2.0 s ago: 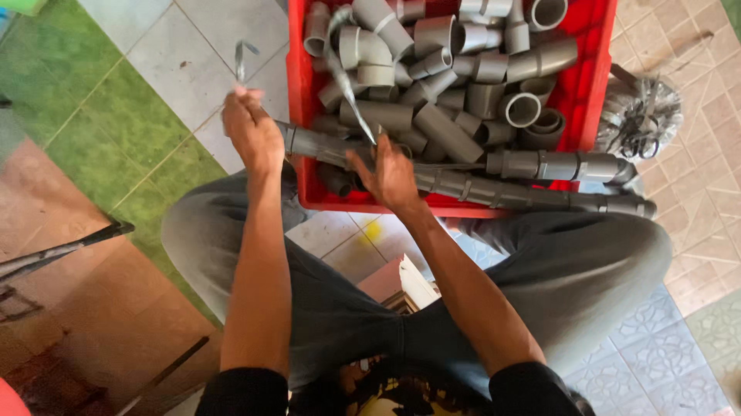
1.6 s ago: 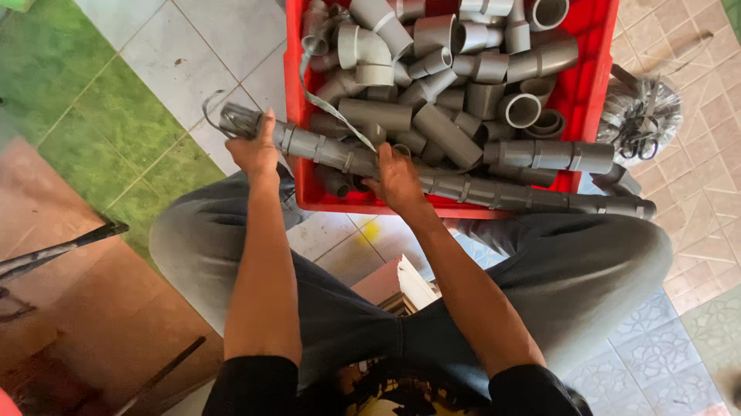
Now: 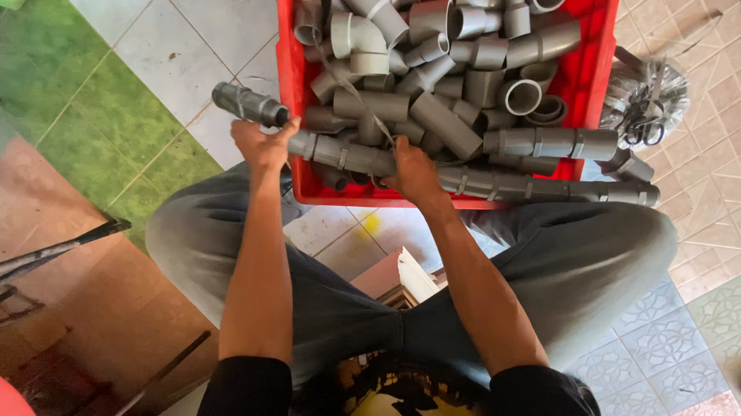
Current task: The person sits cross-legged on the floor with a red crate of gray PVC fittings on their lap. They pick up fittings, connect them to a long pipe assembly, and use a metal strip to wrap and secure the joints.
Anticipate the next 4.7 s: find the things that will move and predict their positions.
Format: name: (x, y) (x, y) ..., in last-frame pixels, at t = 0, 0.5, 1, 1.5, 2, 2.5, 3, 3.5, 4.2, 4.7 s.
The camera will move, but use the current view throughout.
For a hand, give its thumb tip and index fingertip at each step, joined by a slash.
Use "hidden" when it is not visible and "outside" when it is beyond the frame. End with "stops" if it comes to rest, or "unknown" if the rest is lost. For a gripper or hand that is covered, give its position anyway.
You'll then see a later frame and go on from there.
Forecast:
long chain of gray PVC fittings: (452, 180) (457, 181) (461, 183) (490, 185) (500, 183) (505, 184) (511, 177) (505, 181) (441, 194) (456, 209)
thin silvery gray strip: (365, 106) (359, 117) (376, 113) (409, 116) (423, 131) (436, 124) (441, 115) (411, 50) (421, 115) (598, 83)
left hand: (304, 122)/(276, 113) (312, 105)/(272, 79) (371, 123)/(356, 105) (399, 164)/(386, 162) (400, 154)/(388, 158) (435, 154)/(426, 158) (434, 124)/(424, 132) (453, 61)/(443, 114) (420, 129)/(451, 70) (457, 85)/(474, 49)
right hand: (387, 183)/(399, 157) (388, 185)/(397, 157) (376, 184)/(395, 159) (408, 170)/(420, 166) (434, 197)/(441, 166) (430, 198)/(442, 160) (442, 134)/(442, 134) (415, 141)/(421, 141) (419, 109)/(400, 104) (477, 62)/(437, 79)

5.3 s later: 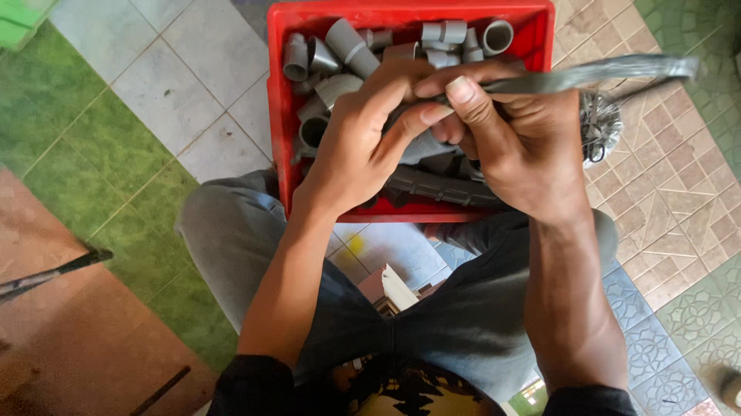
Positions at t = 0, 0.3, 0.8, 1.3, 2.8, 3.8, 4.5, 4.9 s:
long chain of gray PVC fittings: (423, 185) (425, 185) (420, 175) (449, 177) (440, 192) (439, 188) (438, 187) (429, 183)
thin silvery gray strip: (533, 82) (515, 88) (445, 115) (481, 121) (512, 106) (450, 146) (498, 166) (479, 167)
left hand: (435, 107)/(442, 102) (415, 103)/(426, 100) (349, 72)/(374, 86) (451, 99)/(448, 78) (447, 121)/(436, 134) (451, 131)/(433, 143) (442, 141)/(431, 151) (414, 124)/(404, 132)
right hand: (453, 81)/(427, 91) (456, 85)/(427, 94) (477, 120)/(469, 151) (493, 114)/(493, 154) (468, 100)/(450, 129) (460, 145)/(447, 147) (478, 139)/(469, 125) (474, 147)/(469, 127)

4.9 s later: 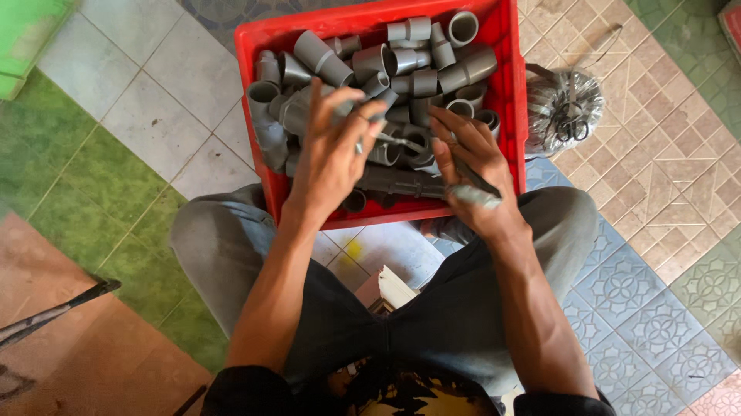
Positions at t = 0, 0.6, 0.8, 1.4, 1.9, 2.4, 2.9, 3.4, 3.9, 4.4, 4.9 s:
long chain of gray PVC fittings: (399, 181) (401, 181) (406, 183) (404, 190) (389, 198) (384, 202) (398, 201) (399, 199) (402, 205) stops
thin silvery gray strip: (446, 159) (412, 161) (414, 161) (468, 166) (388, 144) (391, 150) (371, 111) (375, 117) (411, 154) (417, 162) (419, 157)
left hand: (378, 124)/(370, 133) (338, 101)/(360, 133) (353, 100)/(365, 128) (386, 121)/(389, 144) (377, 121)/(379, 124) (403, 140)/(385, 132) (410, 161)/(407, 141) (408, 159)/(405, 152) (416, 159)/(416, 154) (412, 160)/(410, 171) (410, 160)/(408, 169)
right hand: (436, 141)/(430, 121) (481, 149)/(446, 159) (478, 143)/(448, 161) (448, 134)/(431, 144) (406, 125)/(417, 122) (391, 161)/(400, 166) (408, 145)/(419, 165) (406, 153)/(408, 165) (417, 141)/(430, 182) (419, 157)/(412, 148) (414, 169)/(412, 139)

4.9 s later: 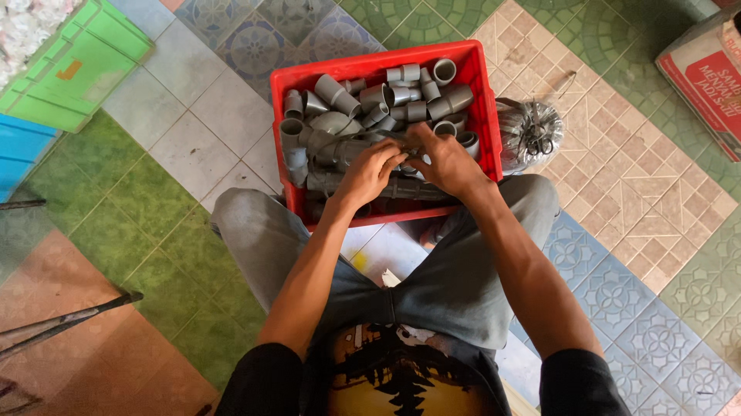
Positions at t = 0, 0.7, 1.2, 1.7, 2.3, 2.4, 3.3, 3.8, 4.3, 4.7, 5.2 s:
long chain of gray PVC fittings: (403, 188) (405, 189) (403, 187) (404, 186) (401, 188) (400, 186) (389, 183) (381, 183) (367, 185) (364, 181) (370, 176)
thin silvery gray strip: (411, 150) (414, 153) (411, 161) (415, 159) (409, 161) (406, 157) (380, 148) (377, 158) (362, 156) (359, 144) (377, 132)
left hand: (404, 149)/(403, 160) (402, 150)/(398, 165) (403, 152)/(397, 168) (401, 148)/(396, 165) (395, 148)/(396, 163) (388, 145)/(391, 160) (363, 123)/(365, 135) (363, 141)/(367, 145) (343, 146)/(350, 153) (337, 152)/(345, 165) (359, 129)/(362, 145)
right hand: (408, 161)/(406, 137) (411, 164)/(428, 139) (413, 172)/(423, 164) (429, 165)/(419, 164) (441, 147)/(426, 159) (439, 147)/(425, 165) (417, 174)/(409, 183) (402, 159)/(399, 167) (369, 184)/(374, 150) (364, 182)/(371, 160) (364, 174)/(374, 142)

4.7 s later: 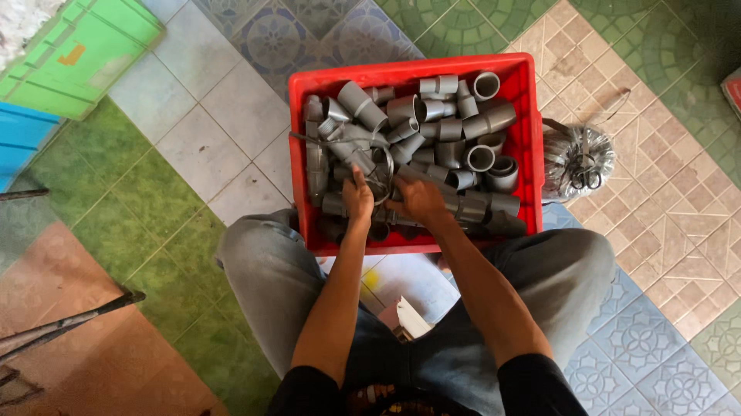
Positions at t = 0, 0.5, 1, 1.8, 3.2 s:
long chain of gray PVC fittings: (384, 202) (393, 203) (401, 213) (439, 230) outside
thin silvery gray strip: (382, 162) (405, 156) (453, 143) (526, 175) outside
left hand: (357, 170)/(364, 182) (385, 151)/(386, 165) (394, 156)/(396, 167) (454, 168)/(457, 177) outside
right hand: (384, 205)/(393, 180) (387, 203)/(401, 168) (406, 201)/(424, 180) (467, 239)/(504, 227) outside

